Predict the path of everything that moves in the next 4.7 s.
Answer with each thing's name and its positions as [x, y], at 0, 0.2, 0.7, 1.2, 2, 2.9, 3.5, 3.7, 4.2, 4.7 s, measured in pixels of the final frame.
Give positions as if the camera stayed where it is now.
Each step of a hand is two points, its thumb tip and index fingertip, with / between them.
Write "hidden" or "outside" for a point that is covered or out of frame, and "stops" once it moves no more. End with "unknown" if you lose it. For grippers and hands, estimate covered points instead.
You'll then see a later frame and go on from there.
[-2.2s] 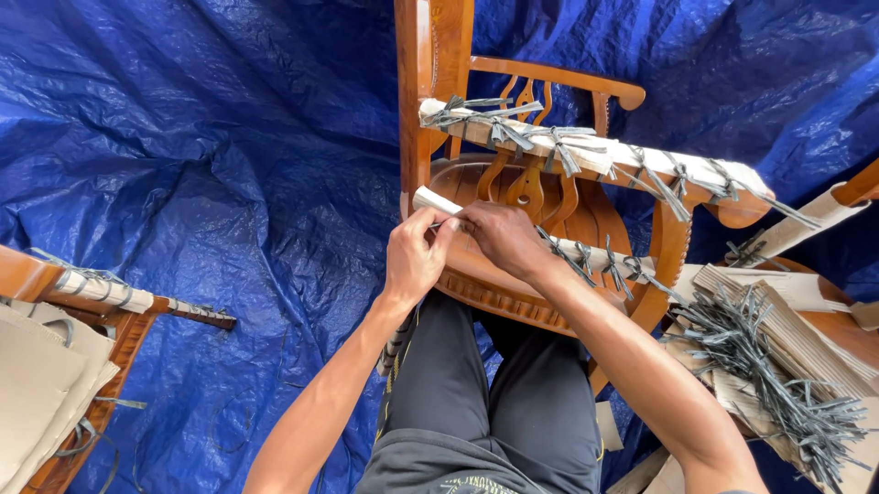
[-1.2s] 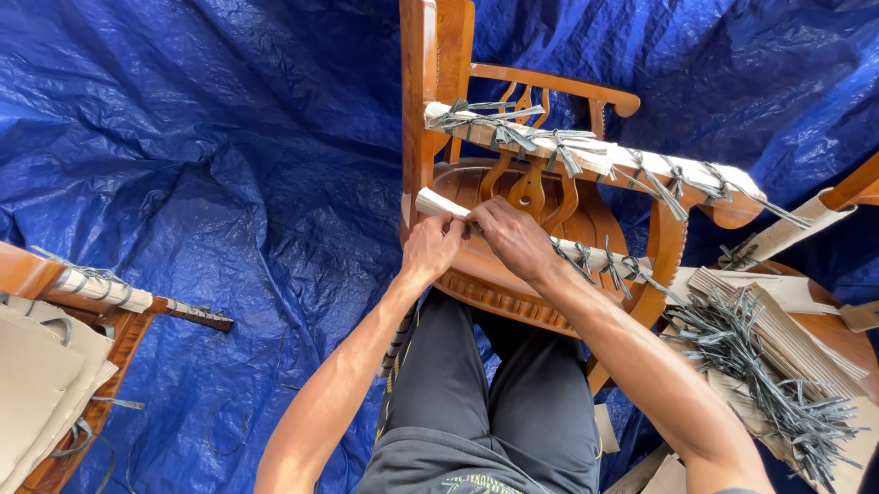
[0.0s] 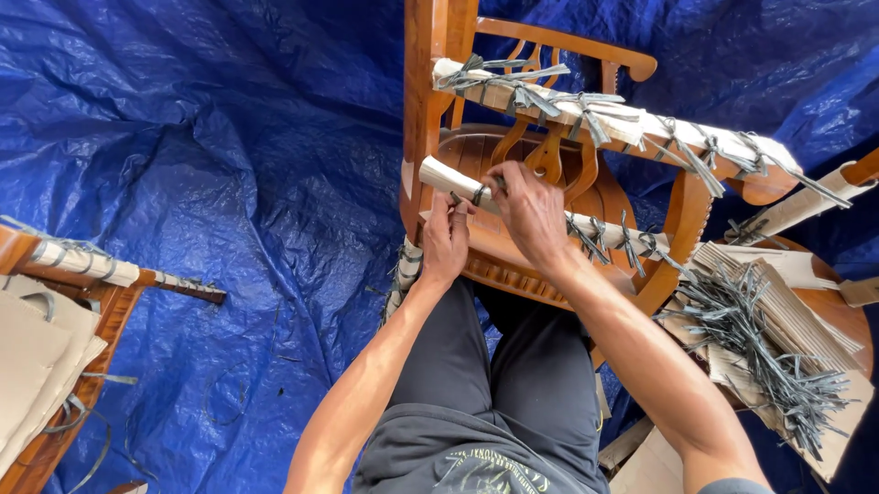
left hand: [464, 203]/[463, 206] [461, 200]/[464, 204] [462, 201]/[462, 208] [462, 206]/[456, 209] [464, 208]/[459, 207] [469, 202]/[465, 184] [469, 196]/[467, 179] [470, 192]/[473, 184] [470, 198]/[467, 183] [471, 199]/[456, 190]
right hand: [487, 183]/[501, 177] [485, 193]/[491, 184] [496, 199]/[490, 188] [472, 193]/[478, 185] [472, 197]/[476, 194] [478, 206]/[482, 196] stops

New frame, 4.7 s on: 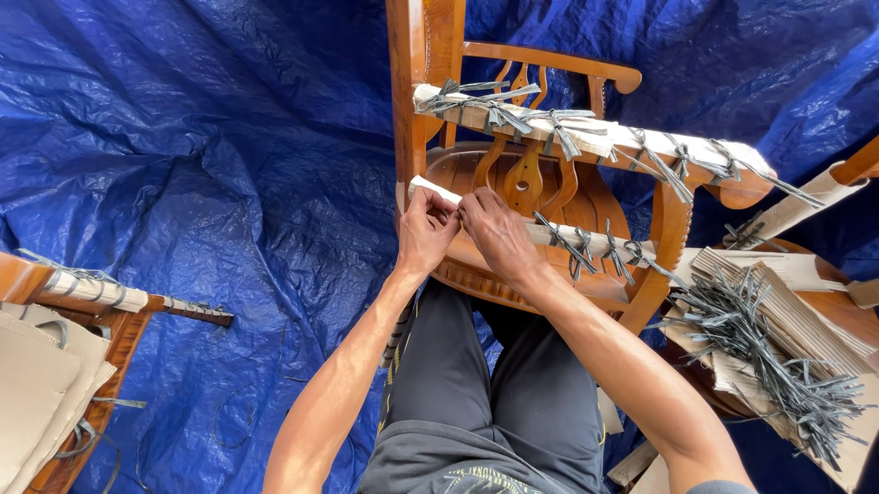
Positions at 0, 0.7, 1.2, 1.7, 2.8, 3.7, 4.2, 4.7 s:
gray raffia tie strand: [457, 213] [463, 219] [462, 213] [463, 206] [464, 186] stops
small bundle of gray raffia strands: hidden hidden hidden hidden [758, 291] [724, 294] [519, 309] [514, 339]
left hand: [459, 215]/[444, 207] [452, 208]/[460, 199] [452, 211]/[461, 204] [452, 201]/[451, 197] [451, 282]/[447, 273] [456, 284]/[451, 272] [474, 329]/[467, 309] [496, 345]/[494, 327]
right hand: [462, 216]/[471, 209] [465, 214]/[470, 206] [462, 214]/[473, 207] [472, 218]/[475, 210] [736, 337]/[753, 335] [693, 314]/[702, 302] [520, 329]/[529, 323] [513, 351]/[524, 342]

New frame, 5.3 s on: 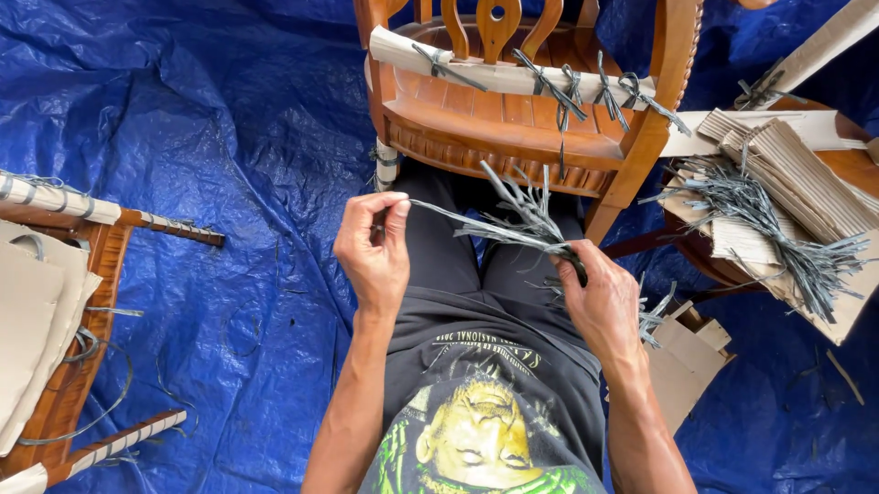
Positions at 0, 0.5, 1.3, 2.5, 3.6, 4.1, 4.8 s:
small bundle of gray raffia strands: [556, 244] [593, 239] [587, 244] [560, 223] stops
gray raffia tie strand: [460, 218] [350, 239] [393, 246] [573, 12] [428, 89] [419, 70] [403, 45]
left hand: [404, 200]/[399, 199] [286, 212]/[284, 214] [339, 223]/[337, 224] [413, 99]/[417, 83] [411, 103]/[418, 105] [405, 99]/[406, 101] [404, 41]/[400, 49]
right hand: [556, 260]/[564, 253] [580, 243]/[596, 238] [550, 230]/[556, 220] [460, 12]/[461, 14] [437, 44]/[435, 47] [424, 38]/[424, 40] [418, 51]/[419, 48]

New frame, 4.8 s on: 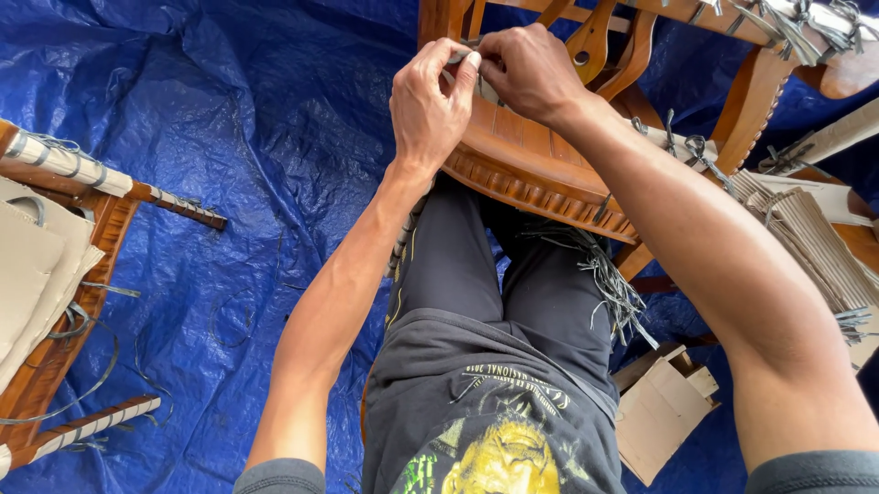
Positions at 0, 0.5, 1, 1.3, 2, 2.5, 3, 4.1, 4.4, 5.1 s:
gray raffia tie strand: [467, 55] [466, 51] [476, 77] [479, 73] [484, 83] [483, 85] [479, 85] [485, 68] [482, 92] [485, 98]
left hand: [476, 54]/[468, 61] [459, 70]/[471, 41] [474, 71]/[484, 62] [470, 77]/[462, 80] [455, 102]/[463, 98] [461, 101]/[462, 123] [457, 106]/[459, 125] [478, 83]/[463, 96] [451, 80]/[460, 96] [480, 87]/[473, 83]
right hand: [477, 62]/[477, 59] [472, 66]/[474, 69] [496, 68]/[493, 60] [502, 55]/[499, 52] [528, 44]/[527, 24] [510, 58]/[522, 59] [483, 70]/[487, 71] [485, 66]/[486, 77] [481, 74]/[482, 76] [497, 81]/[490, 64]

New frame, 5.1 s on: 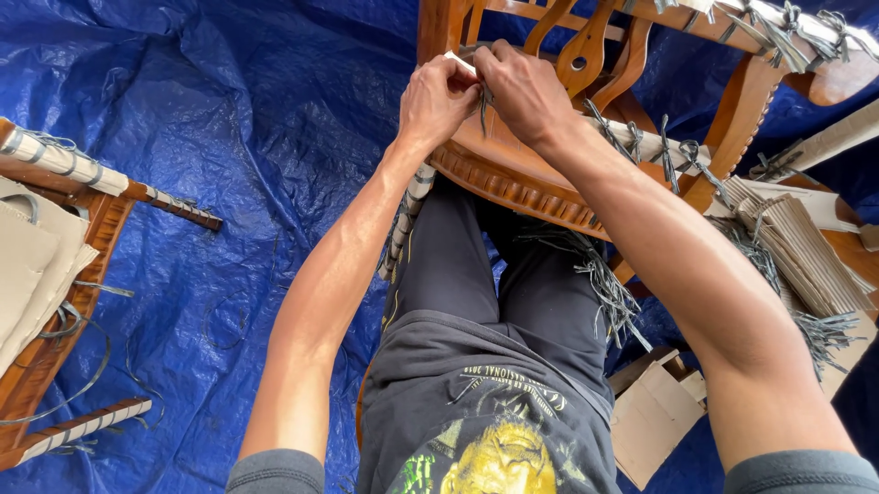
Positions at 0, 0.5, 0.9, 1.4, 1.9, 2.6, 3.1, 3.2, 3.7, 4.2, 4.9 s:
small bundle of gray raffia strands: [591, 255] [591, 255] [591, 255] [591, 255] [591, 255] [599, 263] [565, 286] [558, 286] [563, 280] [567, 278] [558, 279]
left hand: [479, 88]/[472, 84] [473, 72]/[481, 57] [480, 73]/[474, 65] [468, 63]/[464, 61] [406, 177]/[405, 155] [448, 252]/[449, 233] [533, 287]/[527, 276] [542, 278]/[539, 271] [546, 278]/[551, 272] [524, 262]/[522, 259] [494, 244]/[496, 246]
right hand: [496, 82]/[489, 65] [499, 75]/[496, 57] [492, 75]/[505, 70] [502, 103]/[507, 102] [599, 240]/[612, 234] [586, 265]/[599, 262] [571, 311]/[581, 297] [561, 312]/[572, 297] [549, 294]/[562, 281] [556, 289]/[566, 285] [554, 290]/[564, 290]

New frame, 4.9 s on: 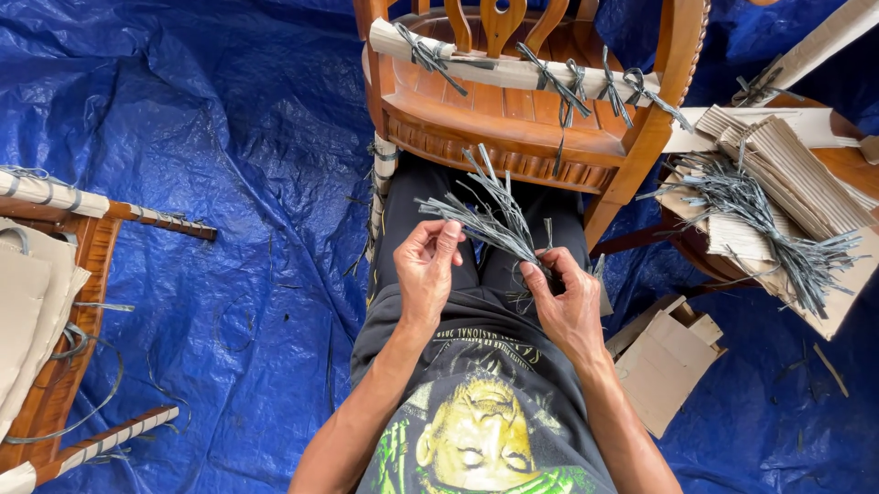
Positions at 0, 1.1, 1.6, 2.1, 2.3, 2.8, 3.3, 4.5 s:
small bundle of gray raffia strands: [527, 252] [574, 226] [574, 226] [565, 225] stops
gray raffia tie strand: [470, 231] [372, 239] [388, 247] [409, 241] [413, 206] [405, 125] hidden [390, 83]
left hand: [456, 226]/[461, 228] [316, 235]/[323, 234] [338, 235]/[346, 235] [387, 226]/[395, 226] [400, 181]/[407, 185] [369, 103]/[374, 101] [417, 92]/[403, 69] [372, 98]/[380, 92]
right hand: [525, 264]/[537, 264] [577, 236]/[585, 232] [550, 237]/[559, 223] [461, 230]/[461, 212] [415, 213]/[412, 220] [411, 101]/[399, 117] unknown

